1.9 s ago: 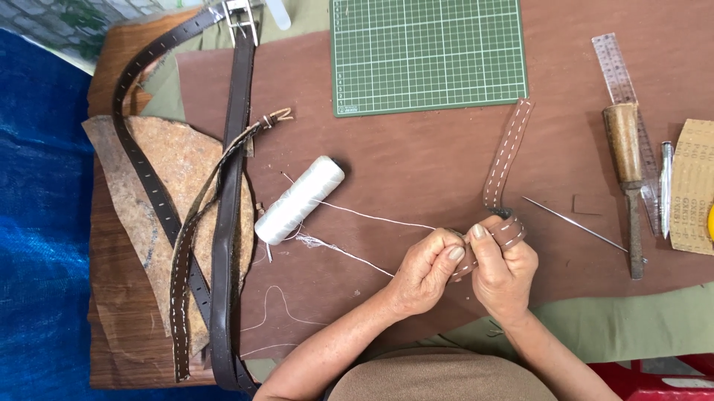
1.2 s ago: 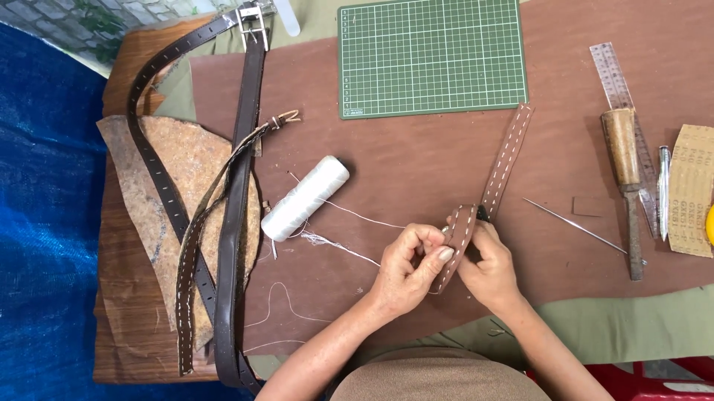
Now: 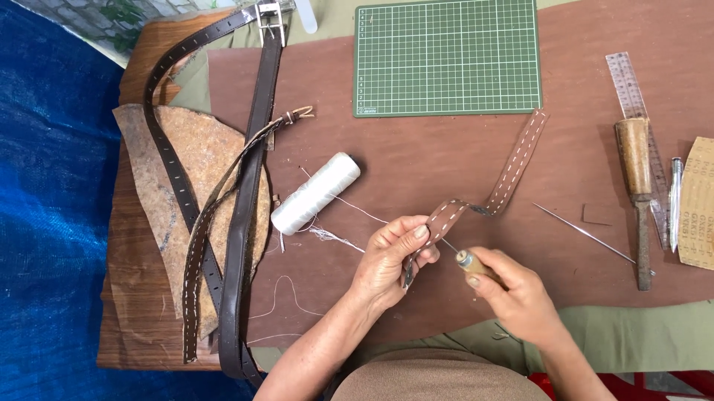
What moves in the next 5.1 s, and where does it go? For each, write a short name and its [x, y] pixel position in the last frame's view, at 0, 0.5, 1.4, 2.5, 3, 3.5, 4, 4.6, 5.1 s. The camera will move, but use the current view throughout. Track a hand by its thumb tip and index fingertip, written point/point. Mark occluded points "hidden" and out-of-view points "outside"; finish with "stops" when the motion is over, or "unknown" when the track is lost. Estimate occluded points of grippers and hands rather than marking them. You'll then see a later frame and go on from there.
brown leather strap with white stitching: [469, 206] [463, 205] [460, 211] [459, 210] [453, 196] [453, 204] [453, 205] [404, 174] [410, 180]
awl with wooden handle: [466, 260] [469, 261] [460, 266] [463, 261] [461, 263] [463, 274] [459, 267] [489, 284] [471, 278]
left hand: [425, 231]/[433, 223] [427, 233]/[431, 227] [433, 242]/[438, 235] [434, 245]/[445, 237] [424, 229]/[433, 242] [427, 229]/[435, 240] [425, 226]/[434, 238] [417, 237]/[415, 211] [427, 251]/[423, 220]
right hand: [473, 276]/[466, 262] [477, 283]/[468, 259] [470, 278]/[454, 260] [457, 276]/[477, 258] [464, 277]/[471, 260] [469, 291]/[463, 281] [463, 283]/[467, 270] [499, 300]/[493, 272] [480, 297]/[479, 268]

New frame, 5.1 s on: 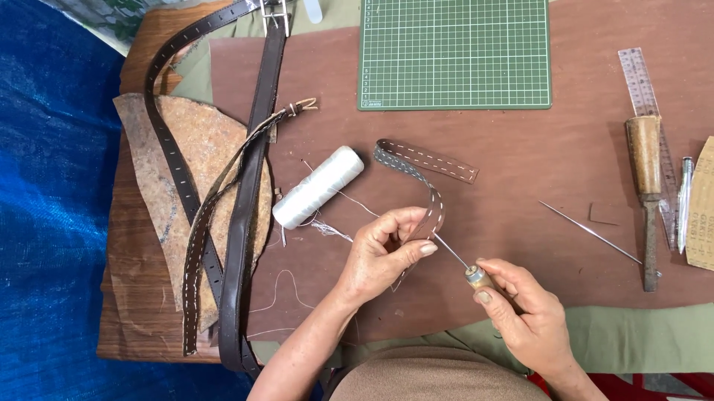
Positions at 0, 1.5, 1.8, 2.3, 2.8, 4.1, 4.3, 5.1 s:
brown leather strap with white stitching: [415, 174] [415, 177] [431, 148] [412, 170] [417, 169] [426, 169] [435, 170] [461, 196]
awl with wooden handle: [475, 275] [466, 269] [456, 246] [457, 252] [459, 254] [457, 248] [454, 246] hidden
white thread strand: [364, 206] [364, 208] [363, 206] [362, 205] [363, 204] [361, 201] [362, 201] [399, 220]
left hand: [431, 247]/[428, 216] [423, 233]/[429, 217] [422, 217]/[437, 212] [428, 229]/[417, 202] [424, 229]/[421, 209] [417, 219]/[428, 209] [424, 221]/[434, 219] [459, 252]/[466, 248]
right hand: [483, 295]/[484, 265] [467, 285]/[473, 261] [458, 262]/[463, 238] [456, 267]/[463, 243] [457, 272]/[465, 246] [455, 264]/[463, 240] [449, 258]/[455, 235] [475, 226]/[458, 234]

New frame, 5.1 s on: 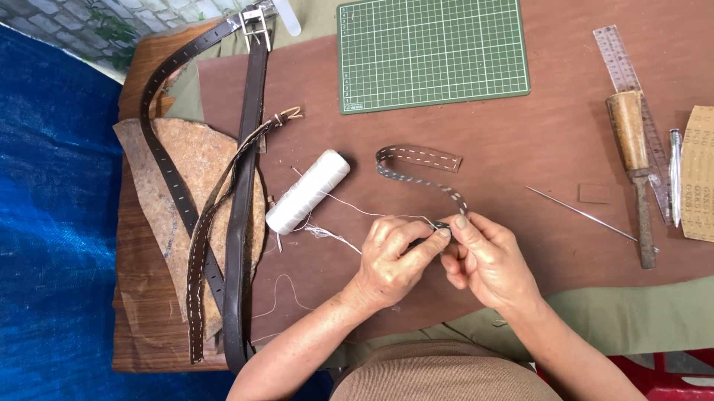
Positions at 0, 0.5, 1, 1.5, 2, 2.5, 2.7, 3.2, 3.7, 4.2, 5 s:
brown leather strap with white stitching: [437, 187] [468, 202] [467, 200] [458, 207] [476, 192] [443, 194] [435, 194] [429, 194] [426, 198] [409, 210] [415, 204]
awl with wooden handle: hidden hidden hidden hidden [451, 250] [446, 251] [453, 256] [461, 261] stops
white thread strand: [377, 215] [376, 216] [372, 216] [375, 215] [374, 214] [356, 211] [350, 209] [357, 208] [346, 205] [339, 214] [341, 218]
left hand: [436, 242]/[444, 237] [435, 251]/[438, 250] [446, 254]/[446, 255] [450, 253]/[447, 252] [438, 242]/[442, 248] [418, 236]/[418, 236] [406, 233]/[413, 223] [419, 239]/[425, 234] [408, 236]/[411, 234] [407, 234]/[403, 238] [409, 229]/[409, 237]
right hand: [456, 216]/[441, 225] [455, 225]/[450, 232] [459, 227]/[453, 247] [454, 225]/[448, 243] [479, 228]/[463, 229] [449, 268]/[441, 251] [458, 272]/[448, 256] [464, 278]/[456, 259] [465, 281]/[459, 259] [461, 284]/[456, 264] [465, 281]/[456, 265]

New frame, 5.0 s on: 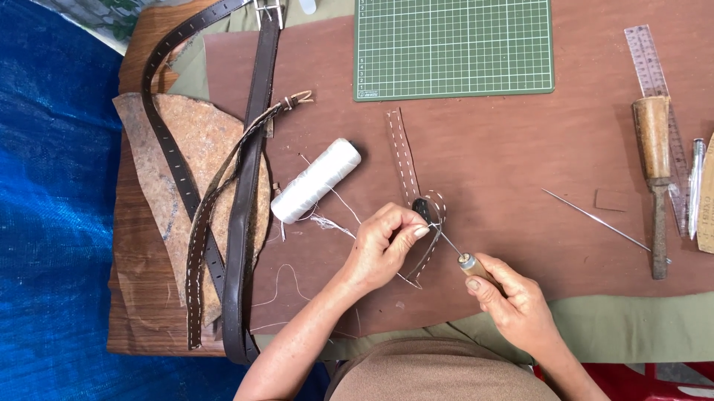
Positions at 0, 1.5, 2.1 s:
brown leather strap with white stitching: [427, 200] [412, 195] [411, 184]
awl with wooden handle: [469, 263] [448, 245] [443, 234]
left hand: [421, 227]/[420, 234] [413, 222]/[406, 213] [413, 211]/[412, 206]
right hand: [473, 282]/[465, 265] [449, 261]/[450, 243] [440, 248]/[444, 231]

